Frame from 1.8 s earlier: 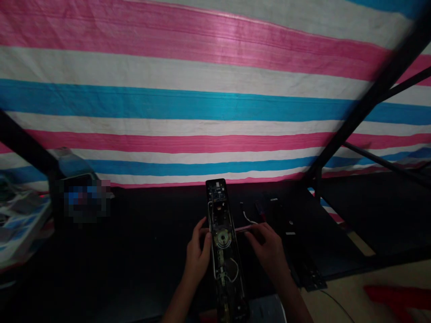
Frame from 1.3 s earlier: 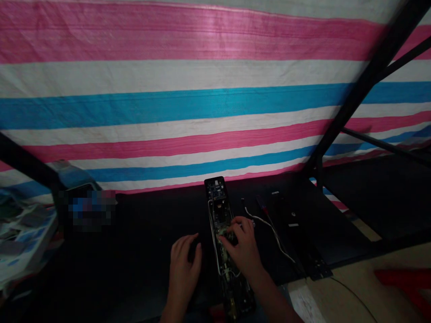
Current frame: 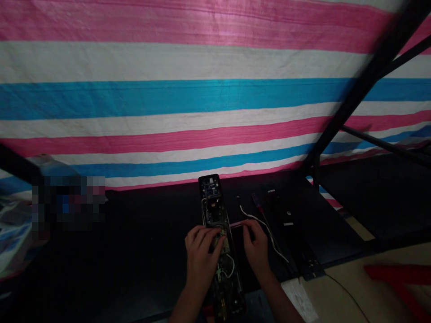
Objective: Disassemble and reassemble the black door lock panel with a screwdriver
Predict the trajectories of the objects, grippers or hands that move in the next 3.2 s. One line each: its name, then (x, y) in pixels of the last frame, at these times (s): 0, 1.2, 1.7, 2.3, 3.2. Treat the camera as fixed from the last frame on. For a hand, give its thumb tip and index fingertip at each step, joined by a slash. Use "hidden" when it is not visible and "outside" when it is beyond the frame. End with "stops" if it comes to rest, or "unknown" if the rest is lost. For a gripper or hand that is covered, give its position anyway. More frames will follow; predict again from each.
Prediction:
left hand: (222, 238)/(220, 231) (221, 260)/(204, 230) stops
right hand: (246, 225)/(240, 225) (218, 195)/(219, 197) (218, 198)/(218, 198) stops

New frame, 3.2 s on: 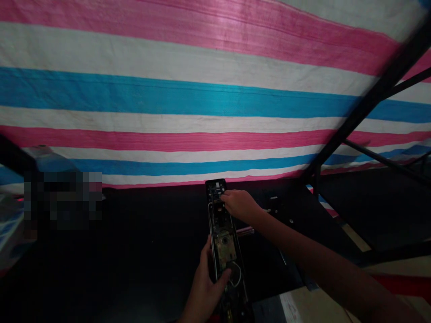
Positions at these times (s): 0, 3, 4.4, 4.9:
black door lock panel body with handle: (228, 251) (221, 278) (221, 278) (213, 260)
black lock cover plate: (288, 222) (286, 237) hidden (223, 247)
white connector cable: hidden hidden (230, 243) (233, 258)
right hand: (225, 204)/(223, 204) (297, 265)/(295, 255) unknown

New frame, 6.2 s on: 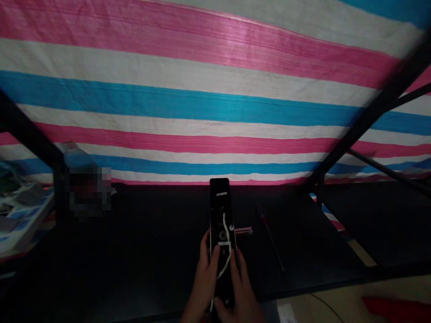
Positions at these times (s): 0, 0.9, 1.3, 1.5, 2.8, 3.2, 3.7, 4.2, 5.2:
screwdriver with purple and red handle: (267, 228) (277, 219) (284, 217) (284, 218) (285, 254) (279, 265) (281, 276) (282, 274) (266, 271)
left hand: (217, 244)/(212, 231) (160, 264)/(162, 261) (153, 241)/(154, 236) (161, 235)/(160, 229) (220, 265)/(218, 264) (218, 270)/(216, 268) (213, 286)/(212, 286) (212, 271)/(211, 276) (213, 269)/(212, 265)
right hand: (217, 301)/(231, 254) (272, 211)/(270, 211) (280, 209)/(281, 208) (279, 209)/(280, 208) (284, 248)/(278, 246) (279, 260)/(274, 258) (280, 274)/(272, 275) (281, 271)/(273, 274) (266, 265)/(261, 265)

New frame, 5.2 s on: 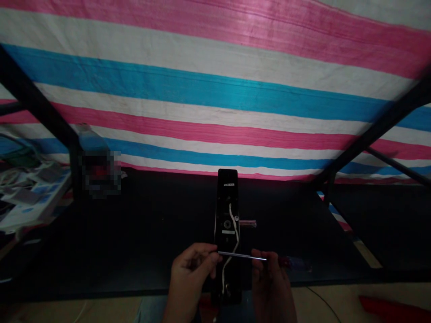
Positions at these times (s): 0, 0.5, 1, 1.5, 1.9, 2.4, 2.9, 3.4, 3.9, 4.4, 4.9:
screwdriver with purple and red handle: (269, 260) (272, 258) (275, 262) (293, 277) (291, 267) (265, 241) (259, 240) (242, 215) (225, 208) (228, 206) (229, 219)
left hand: (217, 253)/(216, 250) (221, 259)/(221, 252) (217, 277)/(217, 269) (220, 290)/(221, 280) (223, 264)/(221, 242) (221, 235)/(218, 225) (219, 236)/(218, 226) stops
right hand: (269, 255)/(263, 254) (274, 252)/(269, 254) (283, 258)/(273, 255) (304, 269)/(287, 277) (296, 262)/(283, 262) (247, 231)/(237, 232) (242, 233)/(232, 234) (227, 220)/(222, 223) (214, 215)/(215, 219) (217, 216)/(212, 214) (218, 223)/(212, 224)

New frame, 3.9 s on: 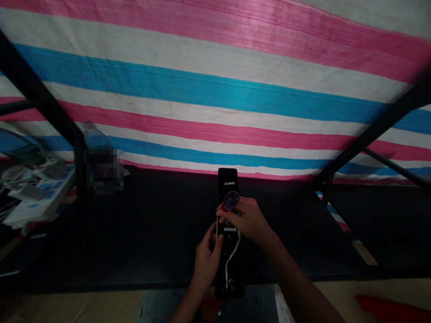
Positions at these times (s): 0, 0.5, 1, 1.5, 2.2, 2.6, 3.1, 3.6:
screwdriver with purple and red handle: (228, 205) (231, 203) (232, 215) (236, 217) (246, 216) (271, 214) (263, 223) (263, 223)
left hand: (221, 234)/(219, 223) (221, 235)/(219, 223) (221, 234)/(219, 224) (221, 236)/(219, 225) (223, 240)/(219, 223) (223, 240)/(218, 221) (222, 239)/(218, 222) (165, 215)/(162, 210)
right hand: (217, 211)/(218, 215) (220, 212)/(216, 211) (221, 219)/(216, 220) (222, 218)/(218, 217) (232, 218)/(228, 223) (267, 210)/(266, 213) (258, 219)/(258, 228) (258, 219)/(257, 226)

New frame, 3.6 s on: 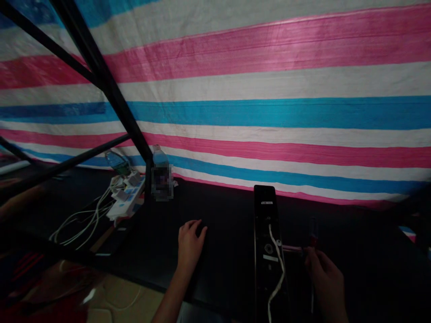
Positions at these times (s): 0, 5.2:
screwdriver with purple and red handle: (313, 256) (356, 305)
left hand: (205, 226)/(202, 220) (264, 278)/(265, 274)
right hand: (305, 249)/(305, 258) (341, 294)/(327, 288)

